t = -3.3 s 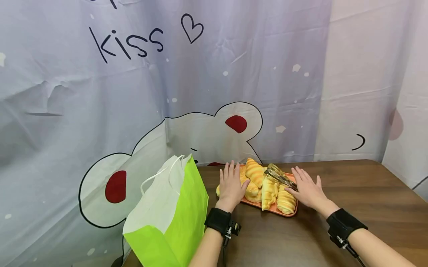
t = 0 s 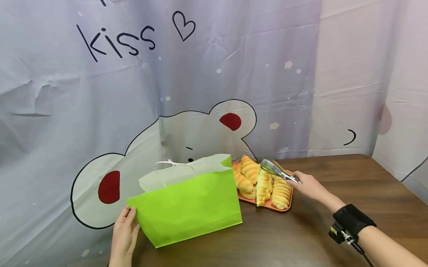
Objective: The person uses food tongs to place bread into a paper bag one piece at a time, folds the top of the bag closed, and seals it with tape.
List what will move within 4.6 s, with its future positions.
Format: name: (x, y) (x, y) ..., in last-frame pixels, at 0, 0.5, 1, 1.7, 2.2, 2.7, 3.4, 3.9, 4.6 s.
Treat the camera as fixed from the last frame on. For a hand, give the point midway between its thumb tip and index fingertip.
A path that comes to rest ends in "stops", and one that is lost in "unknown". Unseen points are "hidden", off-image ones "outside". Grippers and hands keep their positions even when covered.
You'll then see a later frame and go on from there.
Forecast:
metal food tongs: (280, 172) (267, 167) (267, 169) (269, 159) (257, 143) (238, 137) (223, 153) (224, 159) (236, 151)
striped croissant: (250, 168) (250, 168) (249, 168) (250, 159) (236, 141) (214, 136) (199, 153) (198, 160) hidden
right hand: (291, 181) (277, 175) (277, 179) (279, 168) (269, 154) (251, 150) (239, 164) (238, 169) (248, 161)

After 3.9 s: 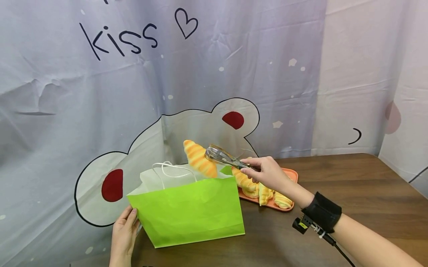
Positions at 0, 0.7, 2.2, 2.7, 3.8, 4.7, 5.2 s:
metal food tongs: (226, 158) (239, 150) (256, 181) (257, 180) (261, 158) (233, 146) (222, 158)
curved croissant: (245, 182) (245, 182) (245, 182) (245, 182) (243, 156) (211, 143) (198, 156)
right hand: (241, 168) (251, 160) (267, 186) (268, 188) (273, 165) (250, 156) (238, 167)

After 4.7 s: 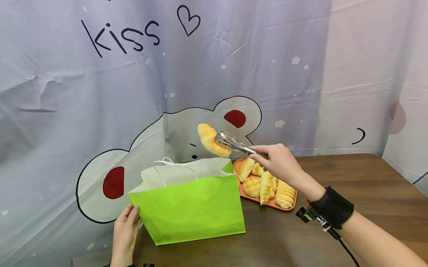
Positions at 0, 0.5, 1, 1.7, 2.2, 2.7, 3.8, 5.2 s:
metal food tongs: (235, 145) (224, 156) (225, 157) (259, 153) (272, 157) (280, 166) (280, 170) (262, 129)
curved croissant: (212, 142) (199, 154) (196, 172) hidden hidden hidden hidden hidden
long twisted bread: (267, 187) (267, 187) (267, 187) (267, 187) (267, 187) (267, 187) (269, 183) (249, 149)
right hand: (251, 155) (240, 166) (240, 166) (269, 160) (283, 163) (291, 173) (292, 177) (275, 140)

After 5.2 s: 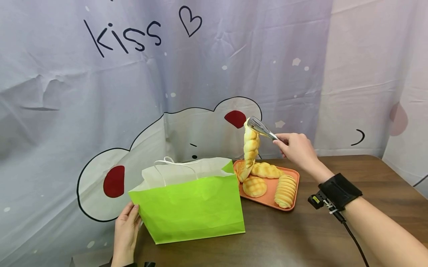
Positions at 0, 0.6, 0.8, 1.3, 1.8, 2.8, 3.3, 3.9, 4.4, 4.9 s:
metal food tongs: (262, 129) (248, 117) (239, 116) (223, 129) (219, 142) (248, 139) (257, 146) (259, 156) (258, 165) (260, 173)
long twisted bread: (250, 148) (235, 131) (226, 130) (211, 145) (205, 157) (221, 176) stops
right hand: (275, 141) (260, 129) (253, 129) (237, 141) (232, 150) (259, 146) (267, 153) (269, 162) (268, 172) (268, 180)

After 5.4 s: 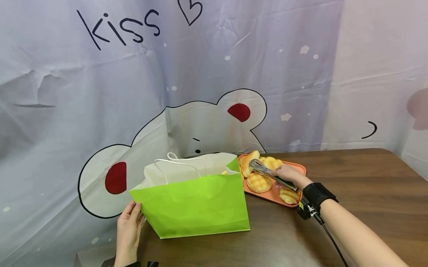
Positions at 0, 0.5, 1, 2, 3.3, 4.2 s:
metal food tongs: (267, 171) (267, 172) (267, 171) (265, 137) (238, 157) (239, 161)
triangular pastry: (249, 163) (249, 163) (250, 162) (242, 122) (207, 147) (206, 164)
right hand: (272, 177) (271, 177) (271, 177) (273, 146) (254, 167) (252, 168)

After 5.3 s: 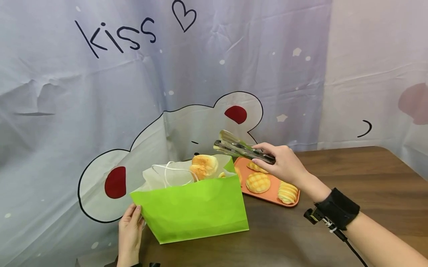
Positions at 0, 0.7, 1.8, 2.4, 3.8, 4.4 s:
metal food tongs: (241, 148) (246, 147) (278, 162) (288, 181) (284, 161) (266, 152)
round crosshatched bun: (258, 183) (258, 183) (258, 183) (258, 183) (244, 151) (220, 141)
right hand: (254, 158) (259, 156) (289, 168) (294, 186) (288, 164) (271, 156)

